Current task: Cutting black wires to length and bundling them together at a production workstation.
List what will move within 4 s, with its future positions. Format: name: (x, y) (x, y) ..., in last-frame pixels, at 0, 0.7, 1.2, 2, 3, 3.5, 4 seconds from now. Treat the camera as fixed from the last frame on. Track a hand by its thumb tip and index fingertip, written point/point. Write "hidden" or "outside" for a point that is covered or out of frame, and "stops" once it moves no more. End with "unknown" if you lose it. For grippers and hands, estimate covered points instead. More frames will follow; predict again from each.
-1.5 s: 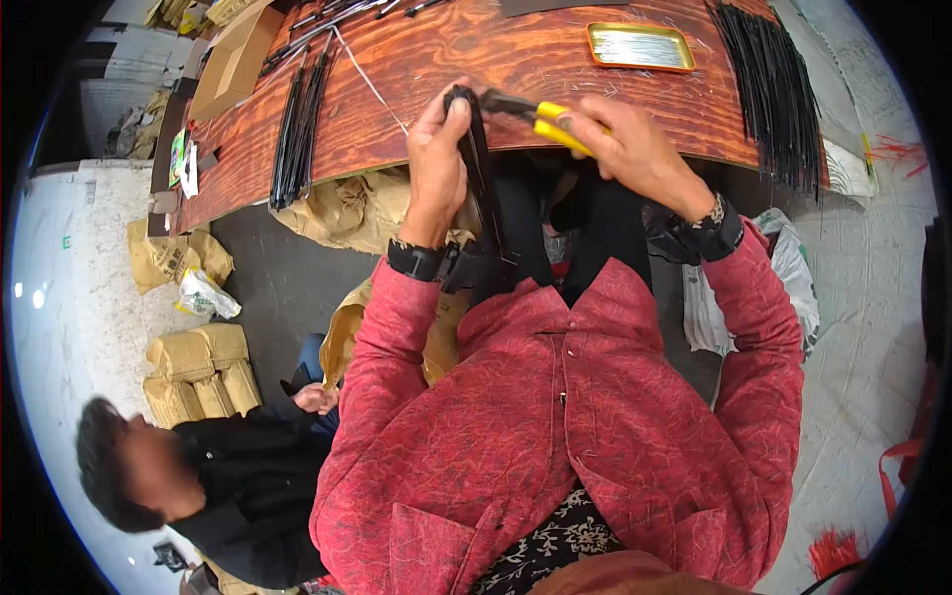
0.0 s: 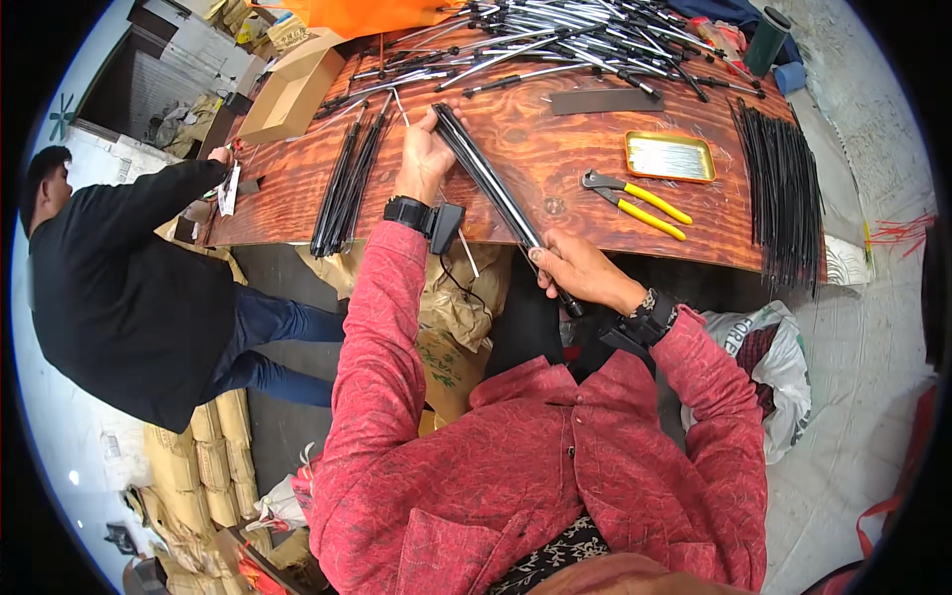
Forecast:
black folded umbrella rib frame: (503, 201) (506, 207) (507, 164) (529, 189) stops
dark-framed eyeglasses: hidden hidden hidden hidden hidden (681, 215) (767, 180)
left hand: (428, 108)/(443, 102) (410, 119)/(426, 114) (423, 95)/(435, 97) (356, 117)/(376, 50) (320, 290)/(303, 217) (527, 200)/(533, 158) unknown
right hand: (535, 252)/(544, 264) (570, 242)/(562, 234) (566, 224)/(574, 204) (787, 236)/(771, 178) (792, 313)/(782, 274) (753, 205)/(749, 201) (783, 179)/(792, 180)

